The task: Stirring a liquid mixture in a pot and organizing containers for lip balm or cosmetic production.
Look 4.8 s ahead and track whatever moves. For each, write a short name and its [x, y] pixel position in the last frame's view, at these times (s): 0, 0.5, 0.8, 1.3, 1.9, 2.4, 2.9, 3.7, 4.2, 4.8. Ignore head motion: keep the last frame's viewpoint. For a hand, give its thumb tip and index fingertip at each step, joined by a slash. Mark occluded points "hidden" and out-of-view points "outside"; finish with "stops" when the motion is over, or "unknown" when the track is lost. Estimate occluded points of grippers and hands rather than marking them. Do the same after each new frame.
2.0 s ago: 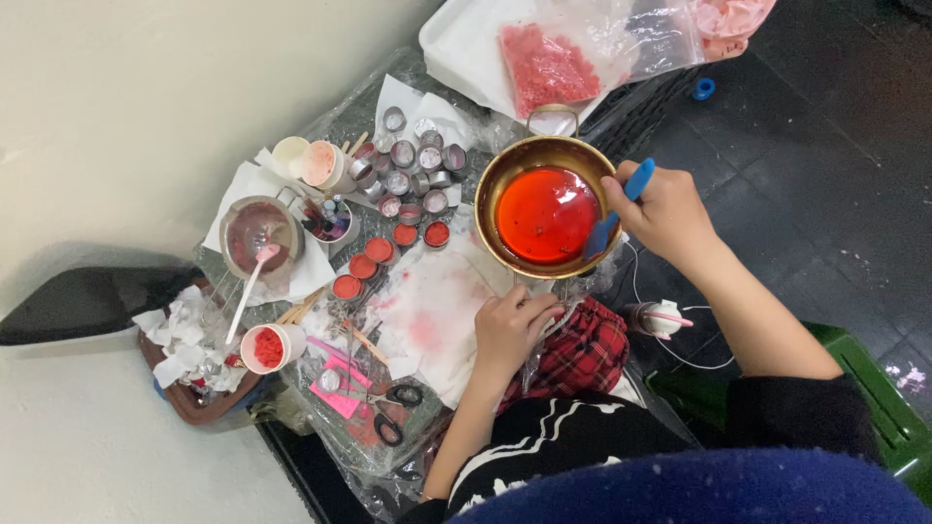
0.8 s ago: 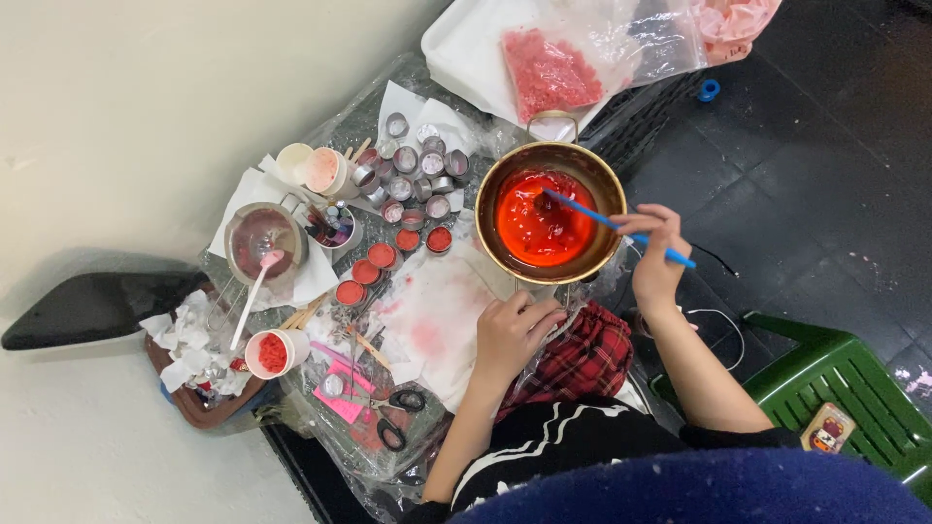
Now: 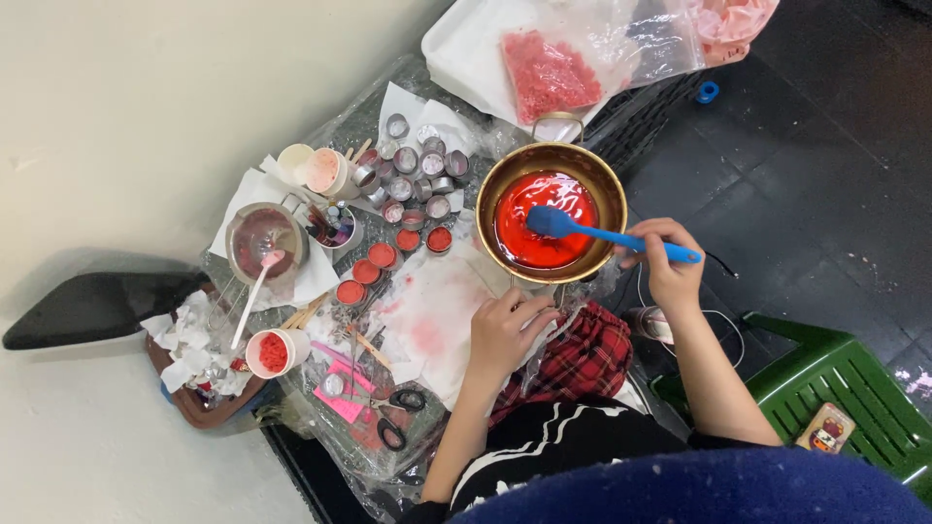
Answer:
left hand: [556, 317]/[547, 305] [528, 311]/[516, 302] [516, 299]/[510, 285] [527, 267]/[529, 247] [522, 271]/[521, 259] [529, 312]/[519, 307] [533, 316]/[525, 311] [536, 318]/[530, 314] stops
right hand: [651, 232]/[637, 236] [657, 236]/[638, 241] [666, 227]/[643, 236] [664, 228]/[643, 235] [672, 224]/[649, 231] [644, 239]/[636, 253] [619, 236]/[615, 240] [643, 230]/[634, 245] [618, 234]/[612, 240] [628, 230]/[624, 239]

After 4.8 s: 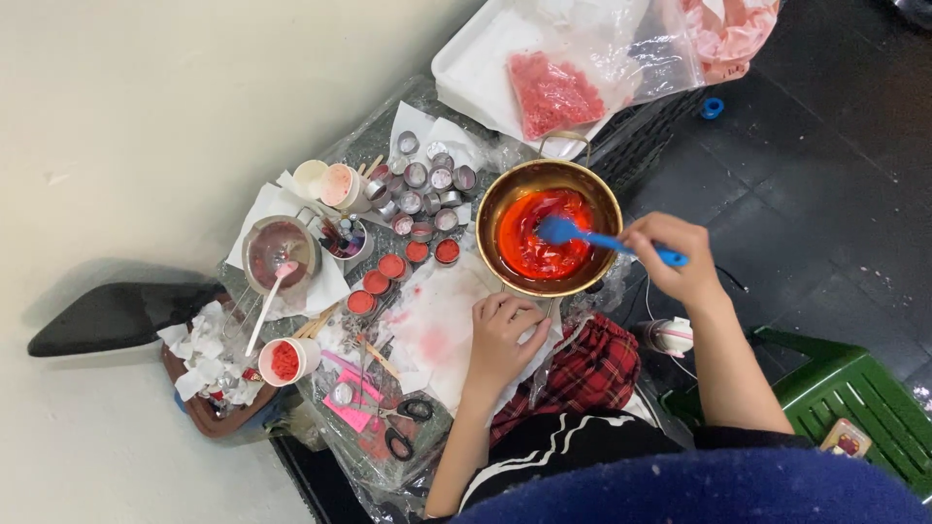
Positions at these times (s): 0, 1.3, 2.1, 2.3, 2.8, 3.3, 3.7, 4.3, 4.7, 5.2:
blue silicone spatula: [609, 243] [610, 254] [663, 232] [666, 242] [582, 255] [663, 229] [665, 235] [653, 235] [626, 251] [635, 243]
right hand: [635, 235]/[630, 244] [634, 242]/[627, 249] [712, 226]/[697, 238] [711, 228]/[697, 247] [598, 256]/[601, 256] [731, 228]/[704, 237] [731, 260]/[709, 261] [698, 233]/[684, 247] [670, 231]/[654, 244] [680, 278]/[672, 268]

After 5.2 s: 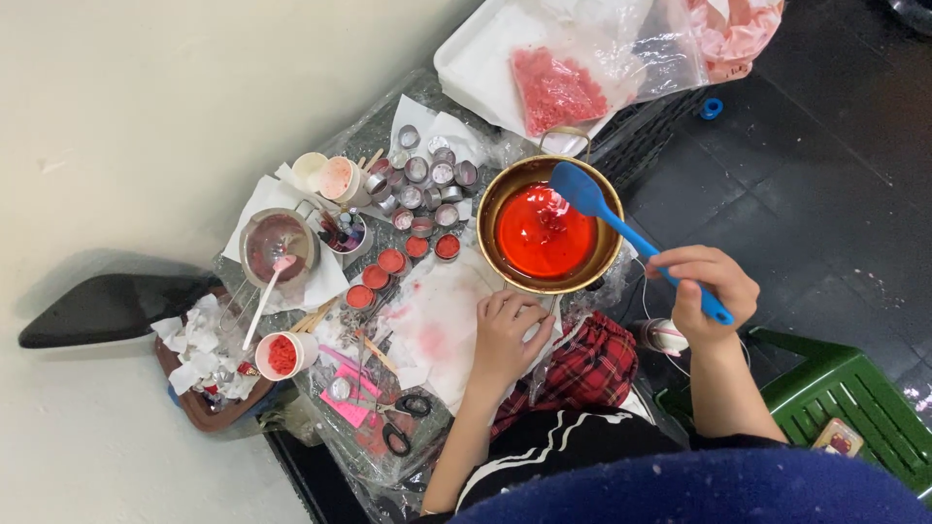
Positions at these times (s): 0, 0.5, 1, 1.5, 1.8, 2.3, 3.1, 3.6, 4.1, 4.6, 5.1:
blue silicone spatula: [638, 242] [643, 237] [626, 240] [638, 253] [622, 270] [621, 242] [649, 237] [671, 239] [664, 250] [576, 258] [589, 230]
left hand: [551, 319]/[544, 318] [549, 320]/[543, 319] [551, 321]/[543, 319] [551, 320]/[543, 319] [551, 321]/[543, 319] [551, 321]/[543, 320] [533, 323]/[525, 323] [509, 304]/[503, 297] [492, 288]/[487, 275] [460, 246]/[454, 223] [456, 234]/[455, 213]
right hand: [682, 278]/[674, 267] [689, 273]/[683, 262] [652, 239]/[643, 240] [678, 227]/[667, 230] [653, 243]/[642, 242] [651, 234]/[640, 226] [697, 229]/[688, 221] [715, 265]/[713, 253] [702, 281]/[693, 264] [581, 274]/[570, 271] [596, 236]/[579, 246]

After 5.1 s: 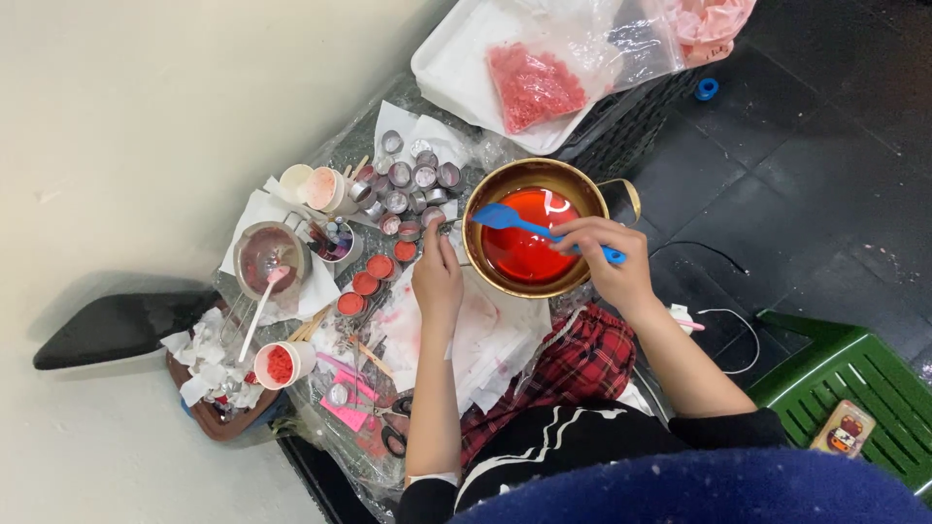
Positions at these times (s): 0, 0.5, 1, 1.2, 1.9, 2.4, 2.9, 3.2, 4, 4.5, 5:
blue silicone spatula: [549, 234] [545, 232] [544, 236] [573, 238] [565, 231] [564, 266] stops
gold two-handled pot: [536, 229] [535, 226] [534, 227] [532, 228] [509, 247] [509, 247] [509, 247] [509, 247] [543, 235] stops
left hand: [443, 239]/[441, 218] [446, 242]/[443, 221] [448, 242]/[444, 220] [455, 247]/[444, 224] [458, 273]/[429, 247] [385, 358]/[381, 351] [383, 375]/[378, 373] [402, 375]/[392, 369] [477, 241]/[457, 222] [476, 233]/[461, 217] [476, 231]/[462, 215]
right hand: [578, 233]/[562, 244] [578, 235]/[563, 242] [575, 234]/[564, 245] [603, 238]/[595, 245] [611, 235]/[628, 232] [429, 332]/[416, 326] [405, 349]/[398, 339] [414, 371]/[407, 362] [513, 205]/[503, 204] [509, 197]/[493, 195] [509, 193]/[497, 193]

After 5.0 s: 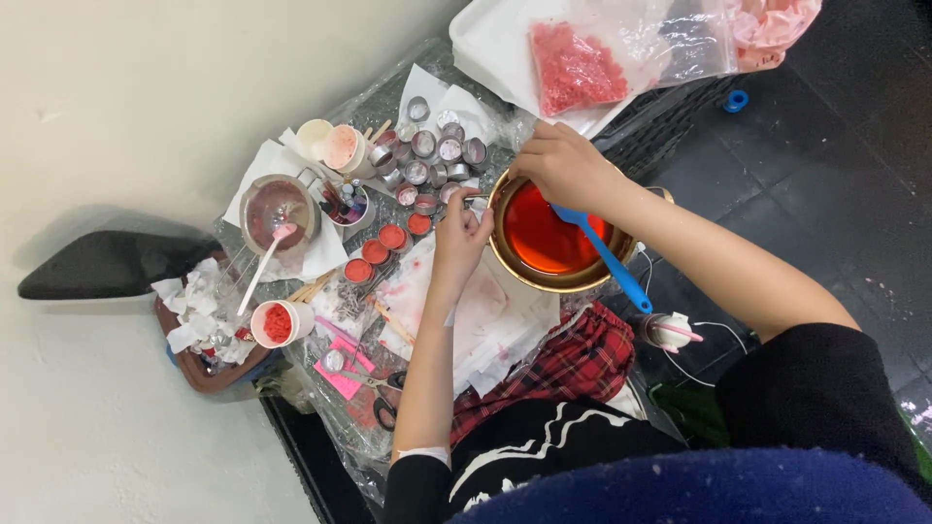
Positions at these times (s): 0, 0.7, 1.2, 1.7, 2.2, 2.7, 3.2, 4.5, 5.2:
right hand: [532, 177]/[519, 175] [524, 180]/[516, 174] [501, 201]/[501, 195] [510, 199]/[503, 196] [515, 192]/[505, 187] [505, 202]/[497, 195] [495, 231]/[484, 223] [509, 245]/[510, 240] [515, 256]/[516, 251]

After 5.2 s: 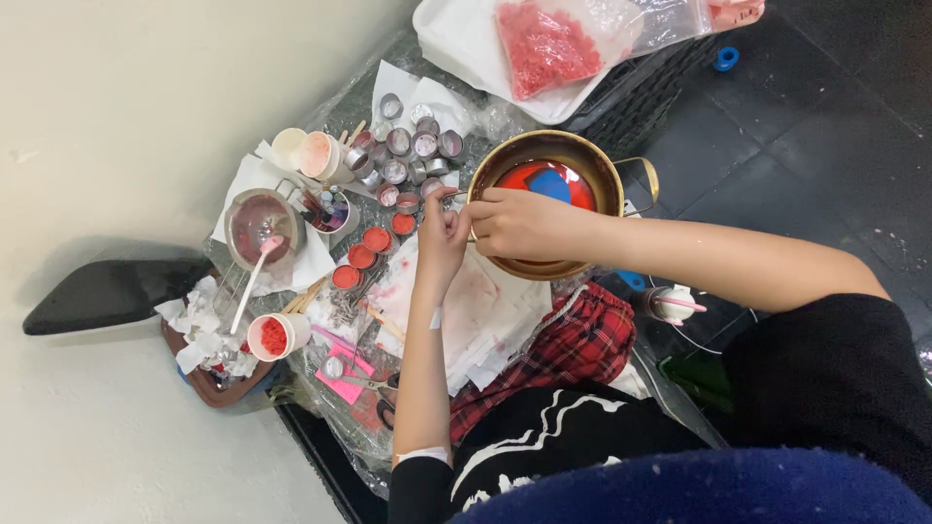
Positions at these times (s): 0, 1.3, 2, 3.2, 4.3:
left hand: [466, 212]/[452, 193] [511, 231]/[506, 227] [467, 240]/[464, 226] [493, 248]/[469, 261] [498, 250]/[471, 263]
right hand: [498, 250]/[499, 245] [617, 156]/[622, 153] [614, 151]/[608, 144] [606, 146]/[605, 141] [602, 149]/[606, 145]

